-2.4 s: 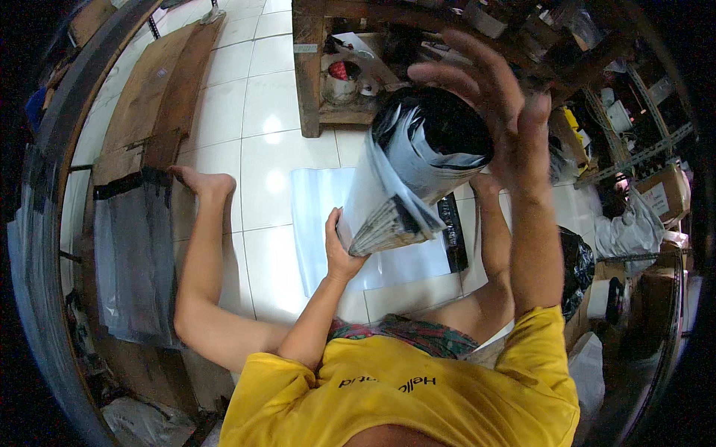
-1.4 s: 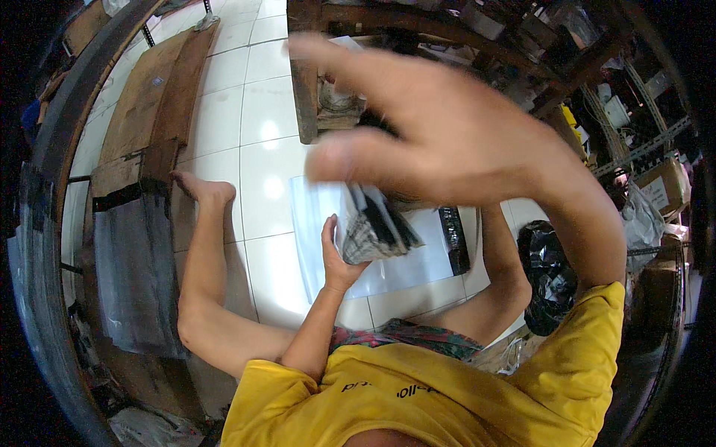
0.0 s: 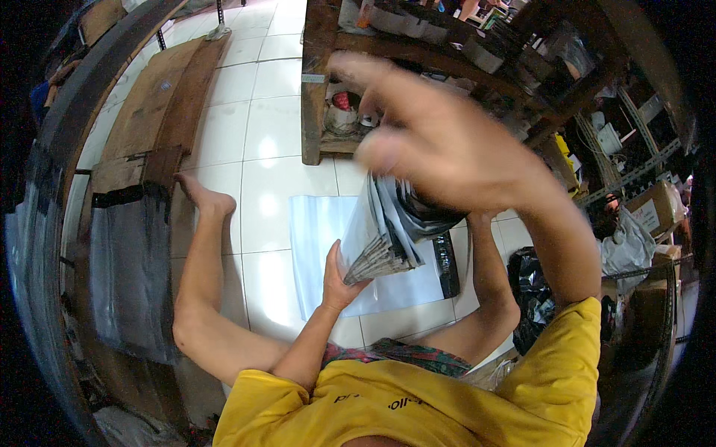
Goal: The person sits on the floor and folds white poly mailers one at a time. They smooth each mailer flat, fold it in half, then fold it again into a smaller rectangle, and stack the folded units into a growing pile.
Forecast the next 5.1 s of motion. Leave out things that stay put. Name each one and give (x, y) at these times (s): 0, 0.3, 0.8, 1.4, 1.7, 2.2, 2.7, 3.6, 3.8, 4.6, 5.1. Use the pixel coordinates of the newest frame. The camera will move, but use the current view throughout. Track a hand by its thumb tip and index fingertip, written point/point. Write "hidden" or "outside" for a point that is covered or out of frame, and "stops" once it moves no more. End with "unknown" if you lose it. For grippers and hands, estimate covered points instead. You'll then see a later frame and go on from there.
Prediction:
bundle of white and black poly mailers: (389, 229) (370, 222) (393, 213) (384, 209) (382, 224) (391, 198) (397, 214) (412, 208) (418, 206) (389, 179) (342, 174)
left hand: (371, 281)/(338, 244) (367, 280)/(337, 243) (379, 274)/(342, 247) (376, 278)/(345, 245) (375, 277)/(341, 241) (372, 272)/(344, 239) (377, 275)/(348, 243) (376, 280)/(347, 242) (377, 280)/(351, 242) (368, 269)/(348, 247) (355, 256)/(347, 253)
right hand: (363, 160)/(354, 67) (361, 180)/(358, 87) (355, 176)/(341, 90) (372, 188)/(371, 84) (353, 151)/(361, 69) (349, 128)/(359, 62) (398, 163)/(401, 83) (469, 139)/(474, 71) (475, 175)/(472, 125) (480, 154)/(466, 118) (439, 230)/(461, 225)

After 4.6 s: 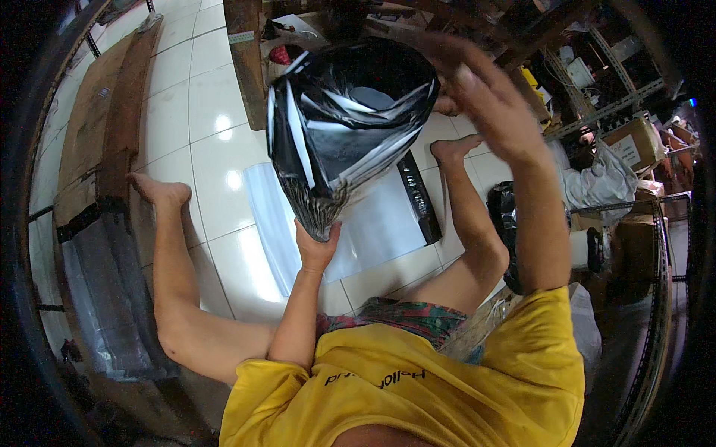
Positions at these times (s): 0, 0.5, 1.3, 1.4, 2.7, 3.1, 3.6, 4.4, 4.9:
bundle of white and black poly mailers: (345, 129) (292, 133) (132, 225) (132, 226) (131, 213) (132, 206) (134, 210) (252, 152) (219, 195)
flat white poly mailers with black flap: (352, 227) (352, 227) (354, 195) (354, 195) (357, 160) (357, 161) (353, 161) (321, 217) (321, 217)
left hand: (339, 228)/(314, 208) (323, 217)/(313, 215) (244, 225)/(231, 222) (244, 225)/(230, 222) (231, 225)/(216, 225) (229, 228)/(215, 230) (232, 234)/(222, 234) (277, 240)/(221, 224) (269, 237)/(200, 232)
right hand: (443, 84)/(420, 46) (408, 174)/(430, 165) (395, 193)/(399, 188) (395, 193)/(399, 189) (463, 133)/(451, 137) (446, 129)/(462, 133) (401, 125)/(412, 119) (271, 198)/(258, 157) (81, 181)/(103, 99)

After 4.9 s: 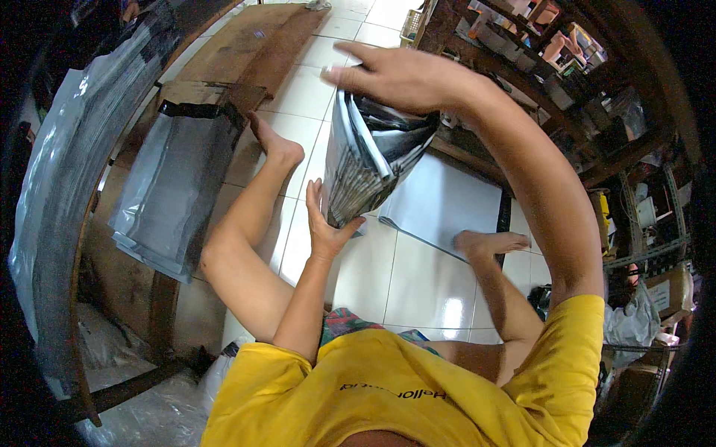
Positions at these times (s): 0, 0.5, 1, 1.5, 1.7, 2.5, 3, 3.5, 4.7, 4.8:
bundle of white and black poly mailers: (369, 154) (374, 168) (374, 142) (391, 151) (392, 155) (388, 151) (387, 154) (384, 162) (399, 160) (398, 169)
left hand: (363, 220)/(311, 181) (357, 227)/(315, 202) (361, 222)/(326, 199) (363, 225)/(333, 200) (365, 224)/(331, 200) (369, 222)/(327, 196) (370, 221)/(325, 199) (370, 223)/(321, 205) (371, 224)/(327, 206) (372, 226)/(328, 207)
right hand: (330, 56)/(345, 31) (308, 91)/(329, 61) (390, 69)/(383, 53) (401, 63)/(386, 55) (406, 70)/(397, 63) (410, 87)/(394, 72) (409, 93)/(368, 81) (387, 95)/(354, 80) (431, 105)/(384, 82) (415, 102)/(366, 81)

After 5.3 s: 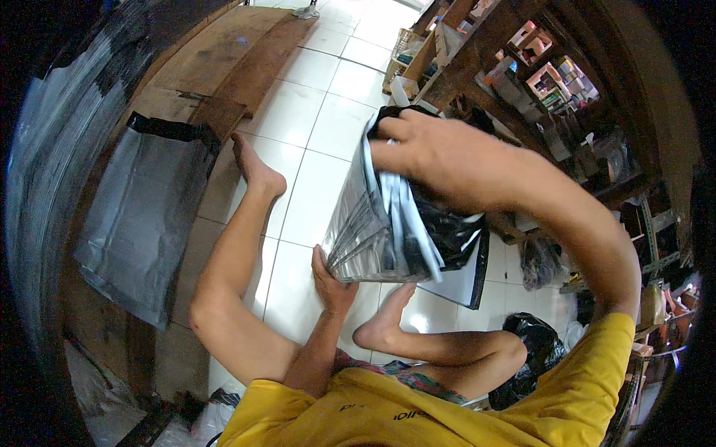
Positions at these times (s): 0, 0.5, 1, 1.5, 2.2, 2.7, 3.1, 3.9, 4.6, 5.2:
bundle of white and black poly mailers: (392, 215) (394, 200) (394, 202) (397, 211) (397, 218) (393, 224) (400, 230) (392, 225) (399, 212) (399, 220)
right hand: (415, 169)/(379, 149) (430, 163)/(418, 132) (424, 134)/(407, 113) (437, 166)/(433, 157) (420, 184)/(380, 162) (420, 191)/(386, 180) (437, 194)/(417, 173) (421, 185)/(402, 159) (445, 178)/(435, 150) (438, 187)/(399, 165)

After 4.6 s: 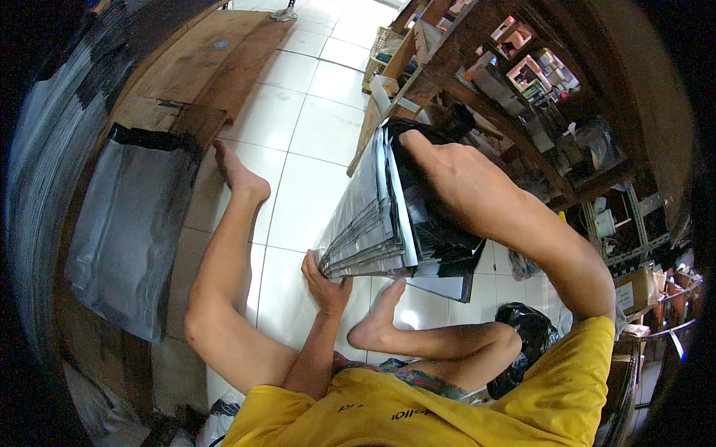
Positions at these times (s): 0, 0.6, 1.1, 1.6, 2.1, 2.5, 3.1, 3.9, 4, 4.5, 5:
right hand: (431, 177)/(420, 150) (423, 187)/(385, 167) (417, 138)/(402, 103) (420, 143)/(407, 121) (420, 146)/(410, 131) (429, 159)/(422, 145) (409, 162)/(375, 145) (415, 160)/(372, 137) (406, 163)/(372, 141) (432, 158)/(399, 122) (401, 167)/(360, 132)

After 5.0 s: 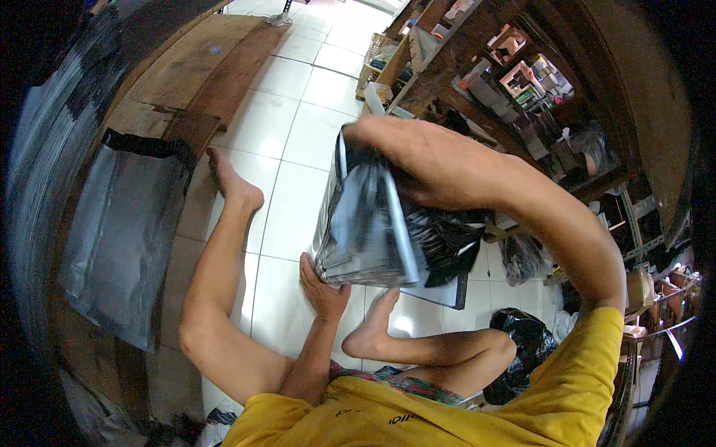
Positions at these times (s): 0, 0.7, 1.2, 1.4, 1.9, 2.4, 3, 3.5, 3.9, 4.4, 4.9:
right hand: (393, 178)/(352, 143) (414, 169)/(404, 139) (426, 171)/(417, 142) (425, 150)/(416, 108) (428, 146)/(417, 132) (431, 170)/(428, 157) (392, 172)/(356, 148) (438, 161)/(404, 119) (432, 164)/(401, 123) (431, 154)/(397, 139) (407, 169)/(375, 153)

